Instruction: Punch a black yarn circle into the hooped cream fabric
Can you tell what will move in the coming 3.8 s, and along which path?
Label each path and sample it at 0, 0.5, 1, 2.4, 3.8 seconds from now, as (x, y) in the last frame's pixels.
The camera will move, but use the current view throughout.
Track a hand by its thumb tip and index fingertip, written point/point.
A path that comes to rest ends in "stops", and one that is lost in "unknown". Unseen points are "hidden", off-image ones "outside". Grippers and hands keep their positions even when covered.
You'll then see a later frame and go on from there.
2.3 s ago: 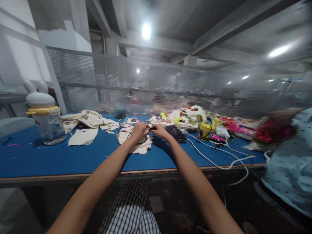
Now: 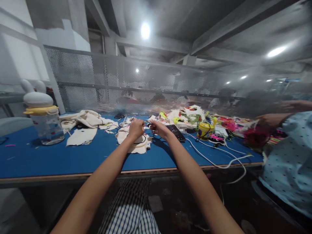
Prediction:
right hand: (149, 121)/(152, 124) (151, 118)/(152, 125) (153, 115)/(154, 124) (156, 120)/(155, 122) (155, 123)/(153, 127)

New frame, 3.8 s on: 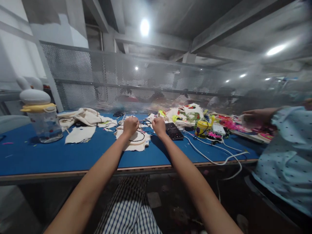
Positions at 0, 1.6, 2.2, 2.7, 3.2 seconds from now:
right hand: (154, 121)/(152, 125) (158, 117)/(162, 123) (158, 114)/(161, 121) (155, 116)/(159, 121) unknown

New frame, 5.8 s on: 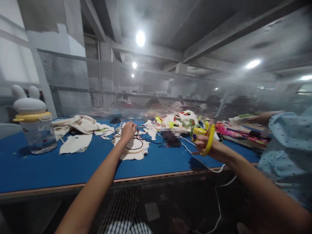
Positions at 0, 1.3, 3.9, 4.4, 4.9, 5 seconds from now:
black yarn strand: (138, 133) (135, 131) (128, 129) (122, 128) (113, 127) (108, 133)
scissors with yellow and red handles: (205, 140) (168, 148) (154, 130) stops
left hand: (136, 125)/(135, 127) (136, 126)/(134, 126) (125, 122)/(124, 123) (122, 115)/(123, 118) (98, 106)/(105, 111) (79, 107)/(91, 111)
right hand: (194, 138)/(200, 142) (166, 154)/(179, 145) unknown

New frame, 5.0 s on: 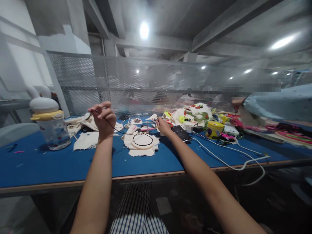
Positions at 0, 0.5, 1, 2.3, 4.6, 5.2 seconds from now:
pink punch needle: (149, 130) (152, 131) (151, 122) (152, 124) (148, 121) (149, 120)
black yarn strand: (116, 129) (114, 152) (136, 127) hidden hidden (174, 99)
left hand: (86, 103)/(98, 107) (67, 107)/(81, 105) (139, 117)/(137, 115) (148, 131)/(146, 130) (147, 129)/(145, 129) (148, 128)/(145, 128)
right hand: (157, 122)/(156, 122) (153, 128)/(157, 130) (153, 123)/(154, 122) unknown

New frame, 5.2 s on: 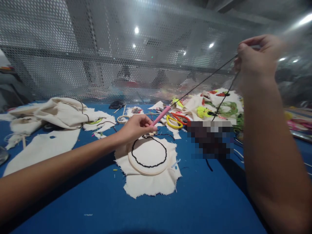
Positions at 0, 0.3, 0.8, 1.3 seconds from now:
black yarn strand: (210, 76) (211, 75) (208, 79) (170, 122)
right hand: (238, 48)/(243, 46) (241, 46)/(246, 44) (233, 56)/(230, 57) (188, 114)/(188, 112)

